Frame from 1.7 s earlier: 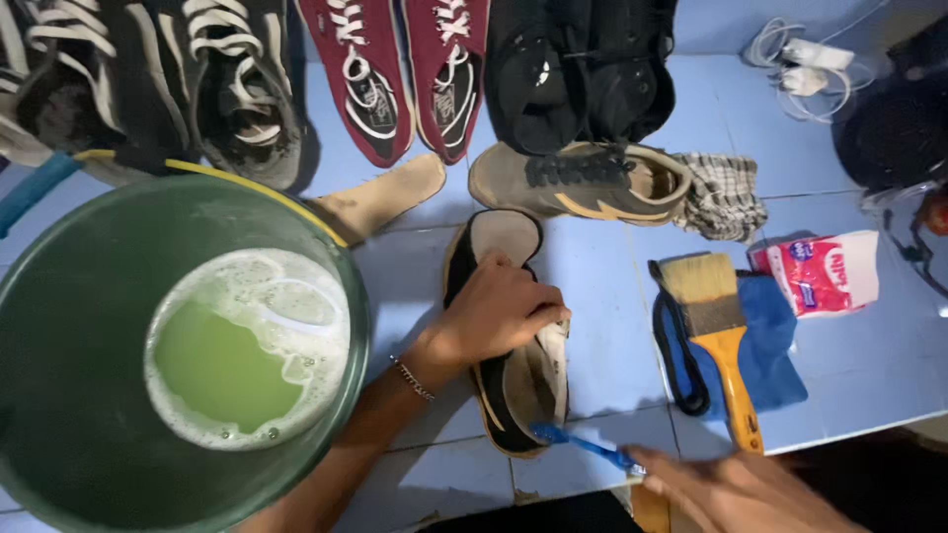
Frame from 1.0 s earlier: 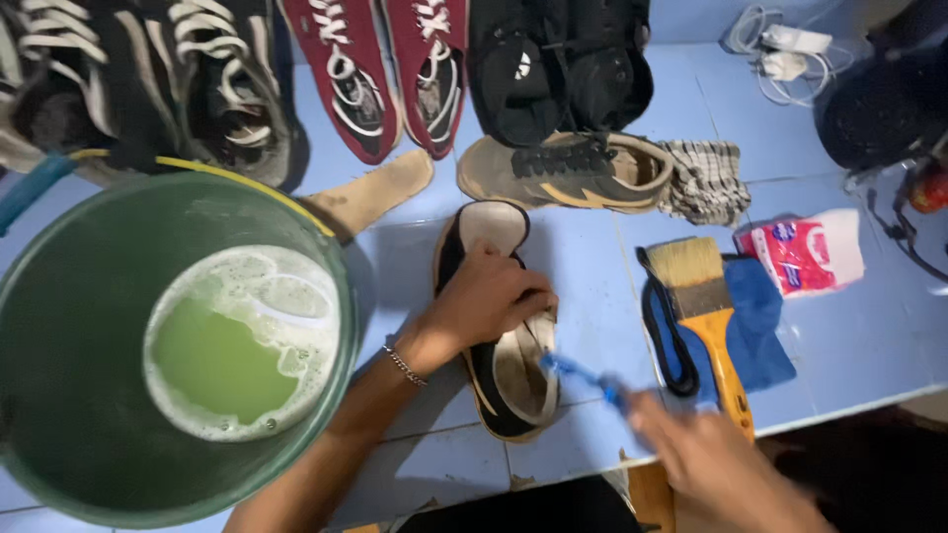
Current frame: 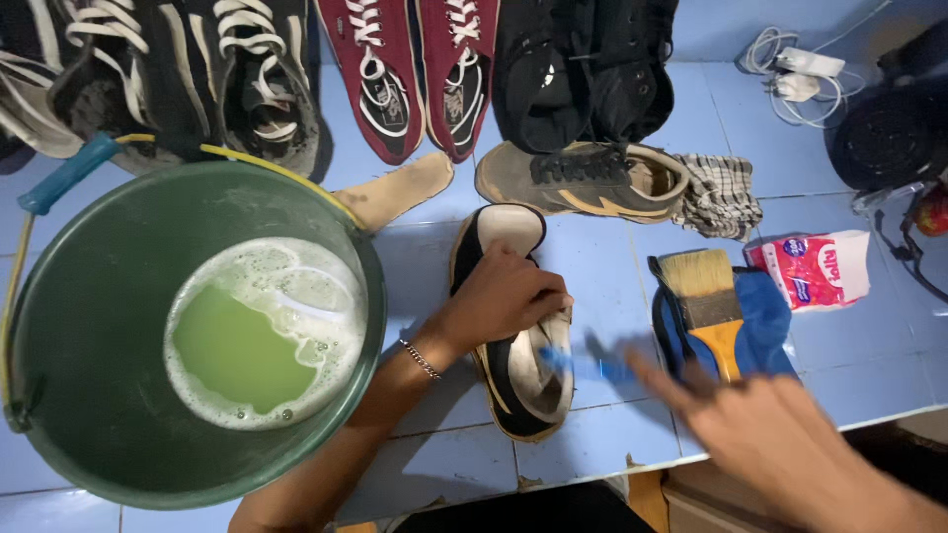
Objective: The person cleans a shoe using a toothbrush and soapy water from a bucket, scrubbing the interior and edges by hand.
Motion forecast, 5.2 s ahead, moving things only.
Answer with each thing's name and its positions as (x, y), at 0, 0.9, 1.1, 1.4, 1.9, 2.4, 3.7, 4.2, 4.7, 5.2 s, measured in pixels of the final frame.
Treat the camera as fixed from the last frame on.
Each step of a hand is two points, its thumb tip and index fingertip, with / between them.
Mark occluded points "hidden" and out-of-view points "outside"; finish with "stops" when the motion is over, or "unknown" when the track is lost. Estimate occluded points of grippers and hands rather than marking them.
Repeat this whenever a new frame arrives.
blue toothbrush: (613, 370) (627, 316) (623, 342) (628, 306) (623, 322) (669, 289) (620, 321) (630, 335) (625, 359) (620, 391)
left hand: (570, 297)/(555, 308) (563, 289)/(554, 311) (567, 293)/(547, 304) (558, 283)/(552, 298) (551, 284)/(557, 293) (549, 304)/(573, 287) (558, 288)/(546, 298) stops
right hand: (724, 401)/(626, 347) (667, 352)/(679, 344) (680, 369)/(672, 362) (661, 330)/(656, 340) (656, 335)/(656, 343) (704, 319)/(706, 332) (653, 341)/(650, 343) (672, 364)/(660, 368) (653, 385)/(670, 417) (654, 411)/(656, 423)

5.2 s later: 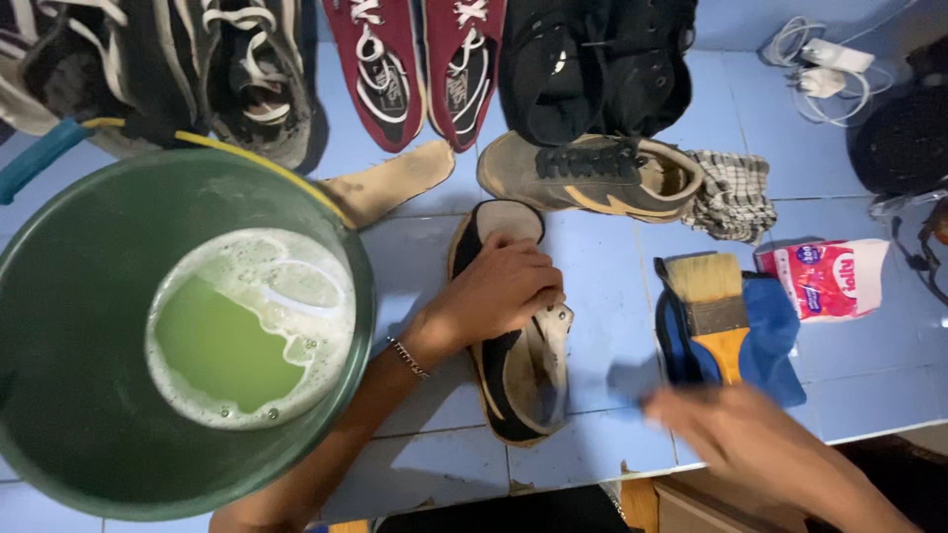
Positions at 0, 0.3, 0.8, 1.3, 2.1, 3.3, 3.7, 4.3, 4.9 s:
blue toothbrush: (622, 400) (629, 369) (629, 397) (633, 381) (636, 379) (623, 332) (627, 385) (633, 353) (631, 360)
right hand: (656, 423)/(657, 435) (671, 411)/(656, 404) (671, 393)/(688, 406) (675, 390)/(668, 390) (674, 391)/(676, 399) (676, 378)/(659, 361) (687, 394)/(662, 379) (661, 365)/(705, 385) (725, 388)/(643, 365)

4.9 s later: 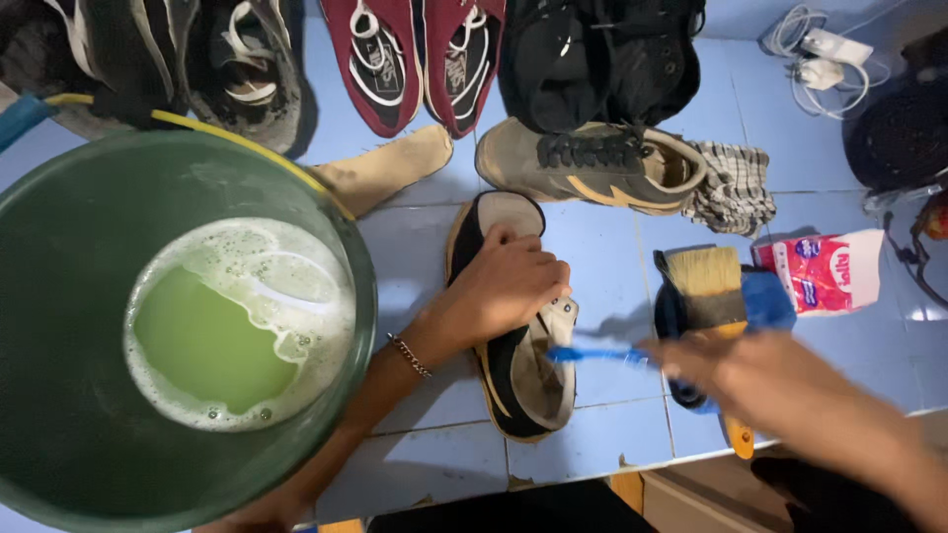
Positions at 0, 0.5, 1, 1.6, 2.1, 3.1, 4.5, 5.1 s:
black and tan unlaced sneaker: (512, 318) (511, 317) (511, 316) (517, 318) (514, 317) (541, 340) (556, 379) (560, 377)
blue toothbrush: (631, 355) (637, 362) (645, 356) (618, 418) (628, 390) (699, 336) (589, 294) (574, 268)
left hand: (565, 284)/(547, 292) (564, 286)/(550, 288) (566, 289)/(551, 289) (573, 282)/(554, 288) (572, 281)/(552, 284) (587, 313)/(567, 320) (519, 354)/(462, 279) (510, 345)/(443, 273)
right hand: (725, 384)/(643, 361) (684, 395)/(662, 401) (692, 389)/(669, 378) (746, 445)/(630, 383) (698, 425)/(635, 365) (694, 365)/(666, 379) (630, 327)/(588, 284) (610, 321)/(576, 269)

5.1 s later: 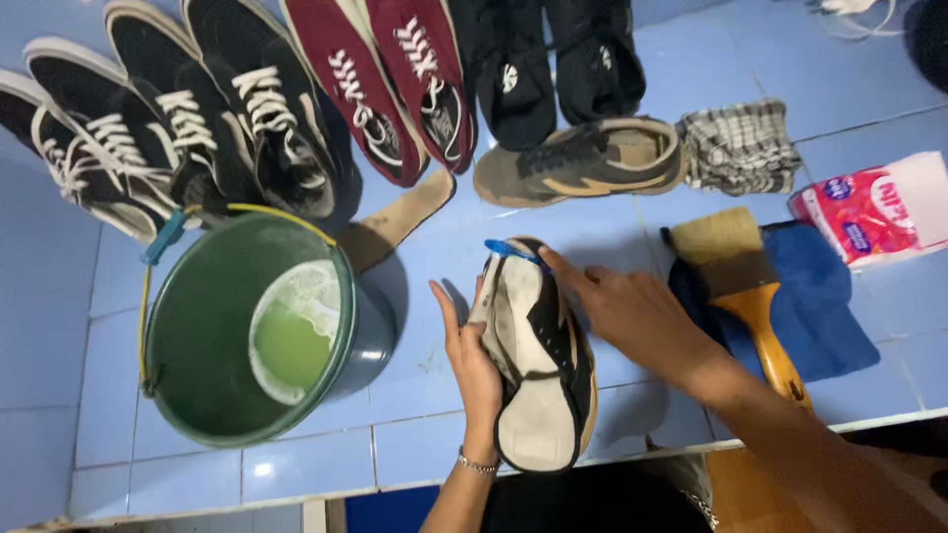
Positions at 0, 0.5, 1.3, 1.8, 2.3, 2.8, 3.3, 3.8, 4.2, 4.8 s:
blue toothbrush: (542, 261) (542, 279) (544, 265) (542, 297) (516, 336) (522, 350) (528, 337) (527, 366) (537, 366) (534, 358)
left hand: (480, 329)/(426, 280) (483, 329)/(429, 287) (493, 340)/(474, 292) (495, 332)/(509, 319) (504, 344)/(476, 297) (499, 356)/(512, 332) (464, 340)/(477, 312) (482, 353)/(491, 346) (463, 330)/(485, 347) (480, 315)/(491, 319)
right hand: (593, 304)/(541, 260) (594, 342)/(557, 290) (597, 322)/(542, 278) (594, 332)/(546, 281) (589, 345)/(528, 306) (589, 369)/(531, 328) (575, 384)/(544, 336) (570, 427)/(540, 366) (583, 412)/(546, 364) (607, 395)/(548, 350)

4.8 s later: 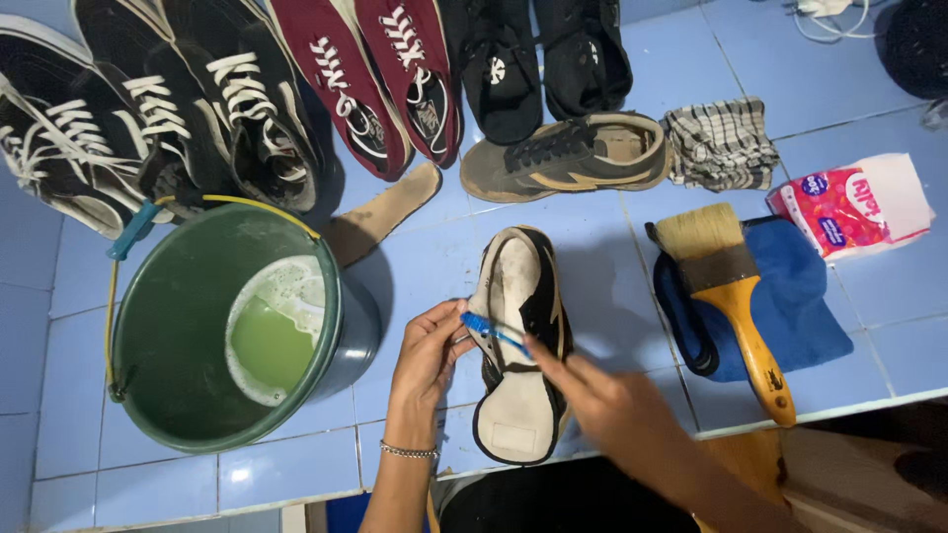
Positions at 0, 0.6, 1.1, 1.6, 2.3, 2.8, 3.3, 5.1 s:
blue toothbrush: (521, 346) (540, 318) (516, 315) (533, 286) (549, 250) (541, 243) (172, 294) (231, 286)
left hand: (466, 304)/(477, 308) (456, 297)/(463, 300) (489, 317)/(489, 302) (473, 316)/(475, 298) (482, 321)/(480, 283) (450, 356)/(450, 313) unknown
right hand: (594, 382)/(535, 338) (578, 364)/(551, 317) (562, 359)/(534, 307) (590, 321)/(541, 270) (580, 304)/(551, 266) (546, 279)/(543, 255) (248, 290)/(232, 271) (254, 278)/(279, 304)

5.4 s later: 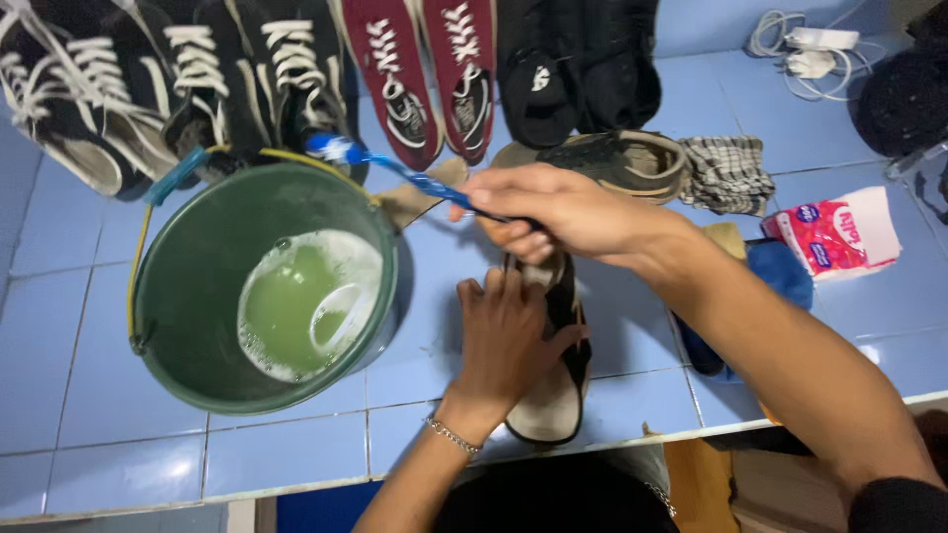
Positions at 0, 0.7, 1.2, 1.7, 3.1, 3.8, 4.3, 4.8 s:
black and tan unlaced sneaker: (548, 343) (504, 311) stops
blue toothbrush: (427, 184) (609, 271) (586, 328) (620, 304) (606, 341) (639, 284) (637, 291) (631, 318)
left hand: (587, 333)/(536, 298) (526, 338)/(533, 333) (516, 352)/(536, 333) (517, 350)/(531, 340) (523, 336)/(530, 339) (520, 336)/(532, 334) (521, 335)/(523, 342) (513, 331)/(523, 347)
right hand: (477, 199)/(446, 203) (653, 315)/(619, 279) (669, 367)/(614, 318) (705, 352)/(630, 295) (710, 386)/(641, 329) (689, 346)/(658, 299) (673, 361)/(697, 355) (670, 368)/(648, 333)

